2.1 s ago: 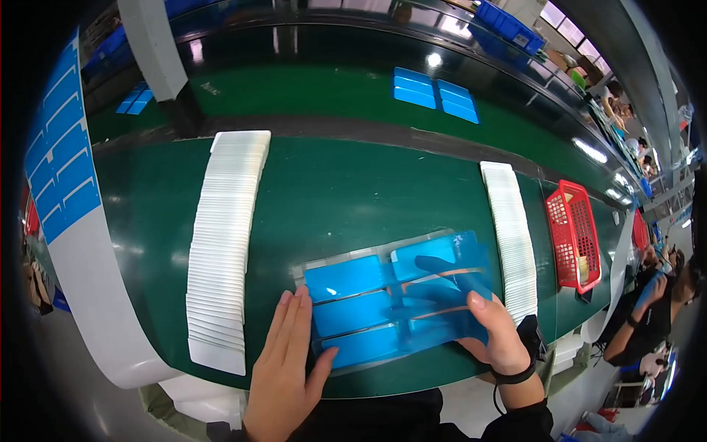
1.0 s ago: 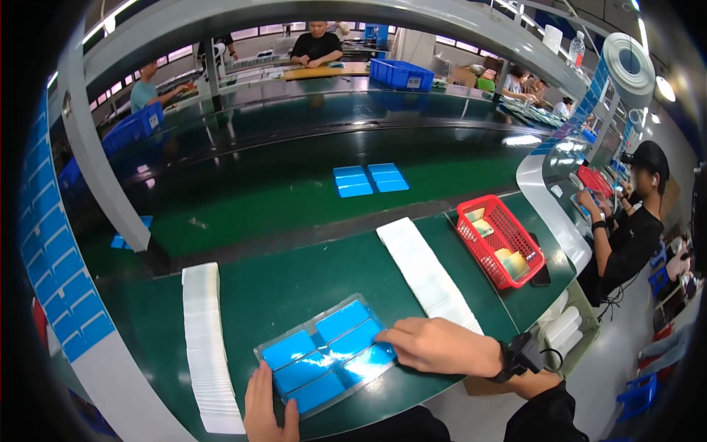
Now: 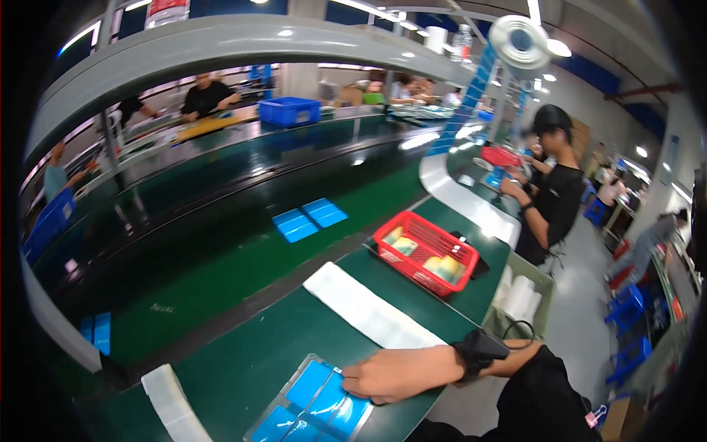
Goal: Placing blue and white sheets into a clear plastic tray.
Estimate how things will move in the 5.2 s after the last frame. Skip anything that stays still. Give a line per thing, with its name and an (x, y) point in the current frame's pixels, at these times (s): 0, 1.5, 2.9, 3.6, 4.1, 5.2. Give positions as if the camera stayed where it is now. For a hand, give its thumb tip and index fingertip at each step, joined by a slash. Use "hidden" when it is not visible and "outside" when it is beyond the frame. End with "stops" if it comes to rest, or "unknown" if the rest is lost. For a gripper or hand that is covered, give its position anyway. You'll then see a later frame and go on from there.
blue six-panel film sheet: (309, 414) (309, 426) (315, 423) (316, 424) (235, 371) (326, 243)
right hand: (371, 396)/(364, 387) (346, 380)/(335, 375) (351, 389)/(369, 377) (345, 393)/(365, 381) (231, 308)/(250, 307) (430, 420)/(422, 414)

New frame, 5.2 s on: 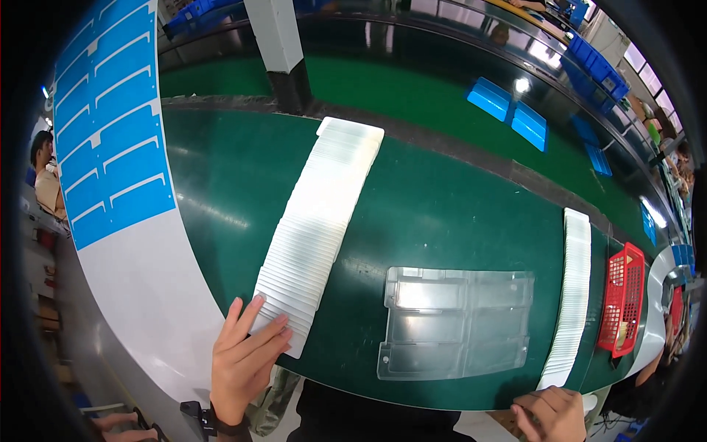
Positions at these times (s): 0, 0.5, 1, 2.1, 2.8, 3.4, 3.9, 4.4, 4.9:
small bunch of white cards: (278, 337) (278, 337) (276, 340) (320, 363) (358, 368) (411, 359) (422, 327) (428, 319) (431, 326)
small bunch of white cards: (552, 381) (552, 381) (552, 381) (564, 375) (559, 400) (507, 353) (508, 319) (509, 307) (489, 294)
single white card: hidden hidden hidden hidden hidden (475, 365) (493, 388) stops
left hand: (282, 345)/(286, 332) (282, 348)/(285, 334) (280, 353)/(283, 337) (321, 353)/(322, 321) (352, 373)/(351, 343) (398, 354)/(407, 347) (408, 334)/(414, 313) (403, 320)/(419, 293) (428, 293)/(428, 260)
right hand: (515, 410)/(523, 402) (514, 404)/(520, 399) (517, 399)/(522, 395) (547, 388)/(558, 366) (534, 415)/(543, 402) (497, 357)/(504, 342) (506, 327)/(511, 309) (511, 313)/(508, 298) (492, 293)/(509, 280)

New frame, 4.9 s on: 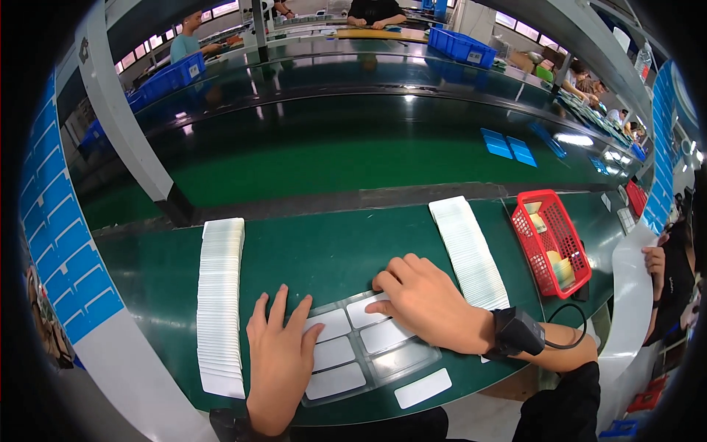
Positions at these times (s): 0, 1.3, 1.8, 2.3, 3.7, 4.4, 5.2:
single white card: (423, 388) (423, 388) (423, 388) (423, 388) (398, 360) stops
right hand: (373, 309)/(385, 292) (549, 340)/(571, 317) (548, 345)/(571, 318) (481, 437)/(492, 422) (410, 355)/(412, 345) (382, 323)/(388, 299) (333, 328)/(335, 294)

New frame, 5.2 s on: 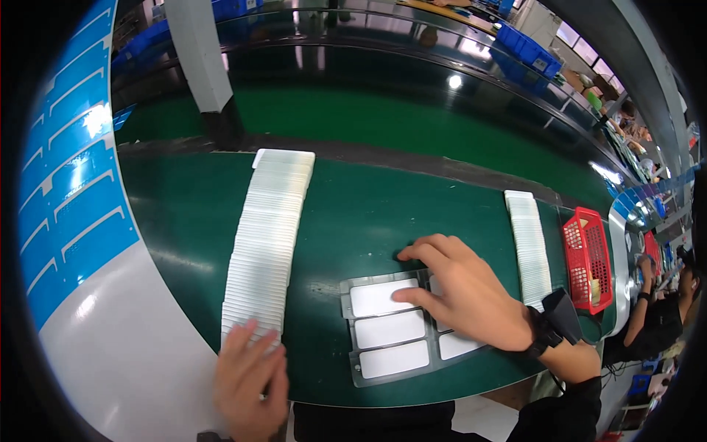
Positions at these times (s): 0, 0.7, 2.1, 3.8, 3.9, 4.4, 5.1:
blue six-panel film sheet: hidden hidden hidden (196, 377) (202, 377) (186, 389) (209, 421)
long backing strip of blue films: (72, 199) (72, 199) (87, 287) (112, 261) (114, 254) (121, 254) (83, 220)
left hand: (275, 365)/(278, 351) (251, 364)/(250, 345) (250, 373)/(245, 361) (216, 385)/(185, 370) (235, 395)/(209, 380) (159, 406)/(160, 404) outside
right hand: (403, 299)/(410, 261) (481, 354)/(486, 326) outside (246, 394)/(251, 383) (245, 391)/(253, 382) (253, 387)/(251, 373) outside

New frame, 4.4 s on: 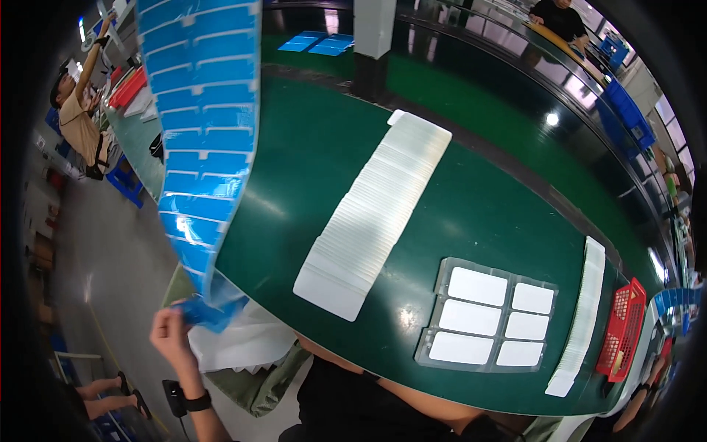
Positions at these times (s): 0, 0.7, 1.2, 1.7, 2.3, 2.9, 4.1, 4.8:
blue six-panel film sheet: (210, 309) (242, 353) (443, 358) (501, 327) (505, 325) (508, 323) (491, 322) (489, 322)
long backing strip of blue films: (208, 155) (197, 96) stops
left hand: (171, 315)/(174, 314) (179, 423)/(146, 377) outside/(385, 441) (405, 349)/(429, 307) (428, 347)/(447, 297) (431, 348)/(448, 295) (410, 348)/(433, 300) (415, 345)/(442, 303)
right hand: (287, 332)/(291, 317) (284, 422)/(279, 410) outside/(459, 361) (556, 345)/(513, 318) (561, 346)/(521, 319) (566, 343)/(535, 317) (544, 362)/(550, 349) (547, 319)/(553, 309)

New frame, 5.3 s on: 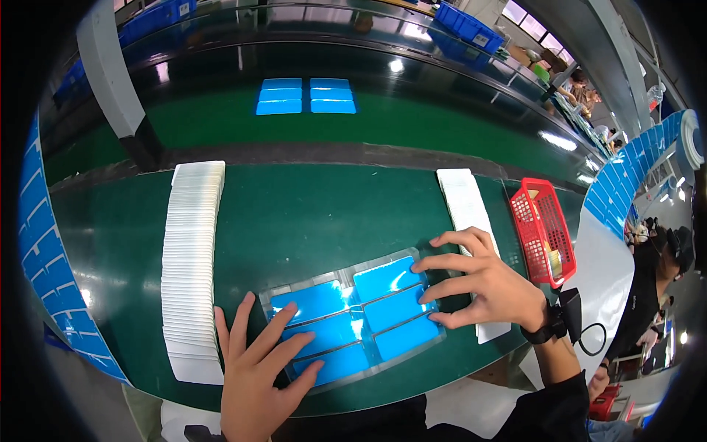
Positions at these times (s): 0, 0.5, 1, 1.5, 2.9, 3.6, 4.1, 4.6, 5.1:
blue six-panel film sheet: (356, 320) (343, 306) (357, 302) (376, 298) (302, 86) stops
black smartphone: hidden hidden hidden hidden (575, 271) (575, 271) (574, 253) (572, 255) (567, 241)
left hand: (312, 367)/(303, 341) (338, 355)/(335, 331) (348, 378)/(296, 309) (357, 384)/(271, 303) (324, 362)/(284, 301) (304, 352)/(274, 295) (294, 347)/(267, 293) (304, 342)/(266, 289) (290, 351)/(279, 323)
right hand: (436, 319)/(432, 304) (398, 325)/(391, 304) (425, 303)/(450, 309) (423, 321)/(462, 324) (594, 262)/(596, 278) (544, 290)/(560, 278) (549, 264)/(574, 261) (551, 260)/(574, 259) (573, 263)/(585, 265)

